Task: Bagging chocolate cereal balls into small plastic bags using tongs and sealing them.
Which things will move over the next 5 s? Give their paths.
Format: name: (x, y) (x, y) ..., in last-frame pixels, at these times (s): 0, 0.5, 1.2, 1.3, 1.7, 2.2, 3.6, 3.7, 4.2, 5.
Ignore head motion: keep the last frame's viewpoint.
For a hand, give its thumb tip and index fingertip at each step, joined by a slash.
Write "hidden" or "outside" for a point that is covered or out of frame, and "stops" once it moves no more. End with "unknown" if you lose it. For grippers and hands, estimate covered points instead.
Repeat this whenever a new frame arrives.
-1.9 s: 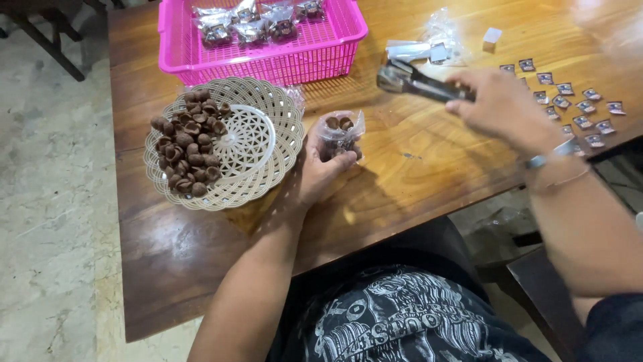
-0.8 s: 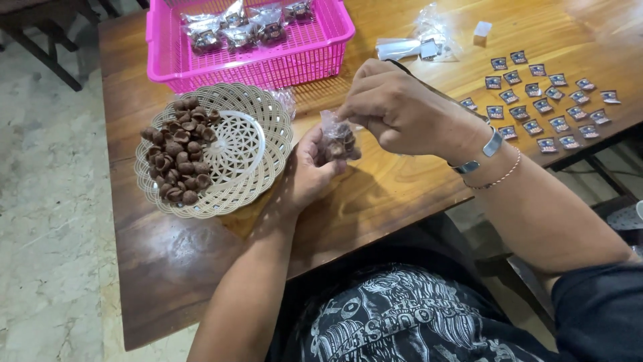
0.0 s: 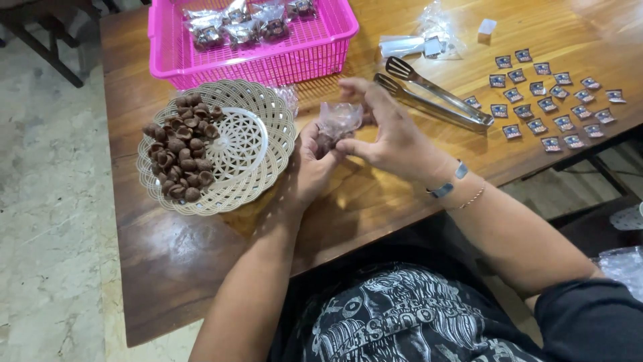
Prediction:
clear plastic bag filled with cereal: (337, 127) (343, 135) (348, 142) (349, 143) (348, 140) (354, 150) (378, 185) (379, 183) (378, 172) (382, 174)
left hand: (353, 141)/(348, 123) (351, 141)/(345, 130) (354, 140)/(350, 135) (348, 138)/(345, 136) (350, 136)/(343, 136) (355, 135)/(344, 129) (386, 127)/(382, 126) (385, 116)/(380, 118) (365, 134)/(376, 112) (357, 122)/(362, 102)
right hand: (334, 151)/(343, 82) (344, 142)/(351, 134) (346, 139)/(348, 124) (348, 142)/(350, 125) (340, 138)/(340, 127) (345, 151)/(348, 134) (362, 199)/(353, 192) (363, 200)/(352, 192) (367, 189)/(359, 182) (366, 190)/(360, 182)

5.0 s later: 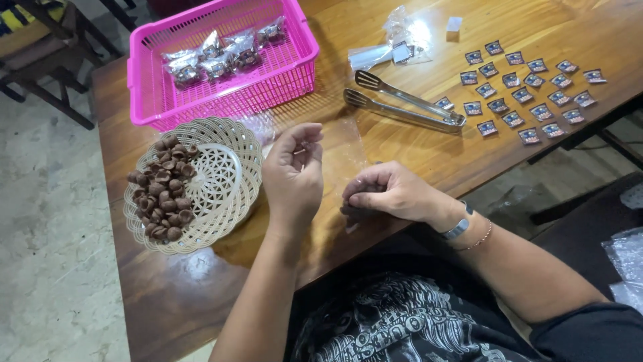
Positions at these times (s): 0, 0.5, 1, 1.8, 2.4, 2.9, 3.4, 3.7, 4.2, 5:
clear plastic bag filled with cereal: (352, 191) (351, 190) (348, 178) (342, 179) (337, 175) (341, 172) (341, 173) (345, 175) (344, 179) (335, 172)
left hand: (321, 145)/(320, 126) (336, 154)/(294, 111) (333, 151)/(292, 114) (308, 132)/(309, 127) (300, 136)/(304, 128) (324, 151)/(304, 139) (322, 154)/(312, 129) (326, 162)/(319, 129) (327, 159)/(329, 152) (325, 158)/(322, 149)
right hand: (338, 208)/(331, 202) (339, 200)/(333, 197) (340, 147)/(338, 150) (331, 144)/(327, 141) (337, 155)/(332, 158) (345, 146)/(334, 147) (335, 159)/(329, 150) (331, 144)/(324, 133) (338, 145)/(338, 149) (338, 158)/(332, 141)

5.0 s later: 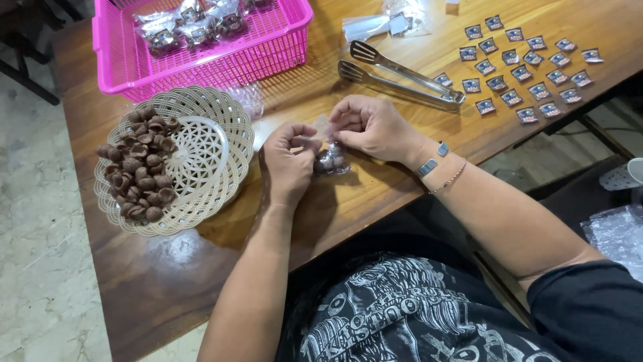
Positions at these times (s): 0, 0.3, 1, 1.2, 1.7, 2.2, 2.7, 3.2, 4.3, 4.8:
clear plastic bag filled with cereal: (329, 151) (329, 160) (329, 169) (324, 161) (323, 155) (321, 150) (322, 154) (322, 150) (325, 147) (327, 147)
small dark label sticker: (442, 80) (442, 80) (442, 80) (442, 80) (443, 82) (446, 61) (328, 157) (330, 162) (326, 156) (333, 156)
left hand: (318, 136)/(315, 126) (308, 144)/(316, 139) (331, 158)/(329, 147) (327, 153)/(324, 140) (326, 147)/(323, 136) (322, 144)/(319, 135) (322, 141)/(320, 130) (326, 152)/(323, 126) (312, 128)/(318, 119) (330, 144)/(320, 120)
right hand: (332, 135)/(327, 117) (328, 144)/(329, 147) (333, 155)/(339, 159) (395, 105)/(377, 101) (446, 76)/(446, 74) (458, 49)/(460, 63) (333, 150)/(333, 146) (334, 153)/(332, 134) (335, 127)/(334, 131) (338, 130)/(333, 133)

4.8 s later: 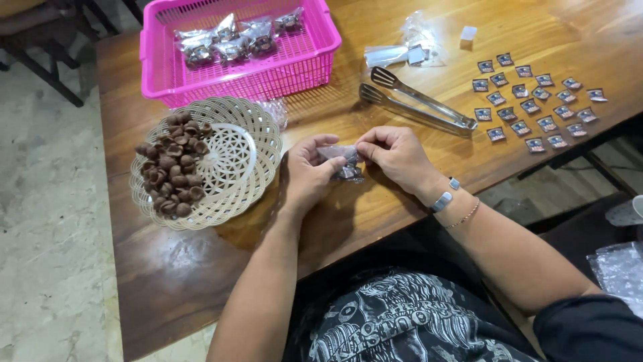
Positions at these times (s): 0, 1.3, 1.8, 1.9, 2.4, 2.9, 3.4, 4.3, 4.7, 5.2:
clear plastic bag filled with cereal: (344, 163) (293, 22) stops
small clear plastic bag: hidden hidden hidden hidden hidden (246, 103) (252, 87) (346, 138) (338, 129) (332, 126)
small dark label sticker: (349, 172) (298, 28) stops
left hand: (348, 160)/(339, 137) (375, 172)/(367, 175) (368, 166)/(368, 165) (367, 166)/(367, 165) (367, 186)/(369, 173) (367, 197)/(367, 176) (367, 189)/(373, 167) (342, 149)/(343, 142) (347, 166)/(339, 141) (341, 154)/(338, 152)

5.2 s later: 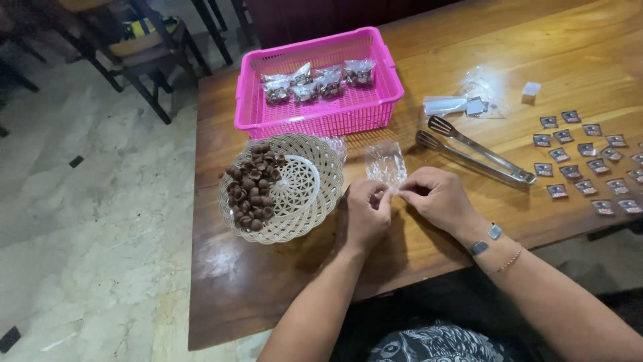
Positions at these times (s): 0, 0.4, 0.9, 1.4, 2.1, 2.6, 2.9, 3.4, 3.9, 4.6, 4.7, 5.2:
small clear plastic bag: (386, 167) (393, 166) (395, 173) (382, 179) (387, 185) (386, 180) (386, 173) (400, 182) (418, 235) (391, 318) (395, 322) (364, 286)
left hand: (391, 192)/(388, 190) (391, 194)/(388, 196) (384, 188)/(380, 188) (397, 195)/(395, 198) (378, 197)/(379, 183) (379, 196)/(375, 196) (378, 193)/(372, 190) (375, 193)/(374, 191) (411, 241)/(406, 236) (374, 291)/(372, 288) (377, 296)/(372, 290) (378, 285)/(378, 260)
right hand: (401, 192)/(399, 188) (397, 198)/(399, 195) (392, 201)/(395, 199) (402, 198)/(402, 200) (387, 204)/(397, 196) (399, 187)/(405, 175) (394, 185)/(396, 188) (393, 212)/(385, 207) (421, 234)/(420, 235) (407, 302)/(405, 293) (401, 301)/(401, 297) (390, 280)/(374, 262)

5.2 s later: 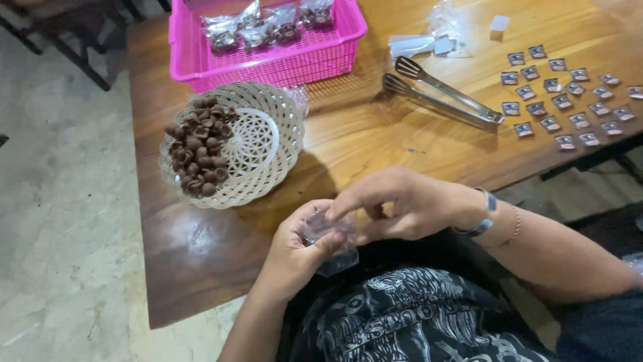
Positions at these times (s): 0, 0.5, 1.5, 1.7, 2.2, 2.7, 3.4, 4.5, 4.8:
metal tongs: (443, 94) (424, 95) (162, 103) (199, 92) (279, 91) (277, 95) (318, 156) (306, 148) (300, 188)
small clear plastic bag: (331, 241) (236, 242) (244, 236) (246, 234) (278, 221) (279, 217) (284, 216) (282, 216) (286, 223)
left hand: (346, 238)/(345, 212) (255, 247)/(252, 230) (257, 238)/(260, 213) (258, 234)/(258, 211) (295, 227)/(288, 215) (302, 219)/(290, 195) (307, 223)/(292, 192) (306, 222)/(287, 200) (313, 225)/(294, 200)
right hand: (357, 231)/(339, 214) (422, 104)/(422, 84) (180, 72)/(185, 83) (223, 68)/(205, 80) (289, 104)/(264, 76) (295, 104)/(273, 97) (338, 157)/(299, 154) (326, 160)/(295, 135) (318, 197)/(318, 207)

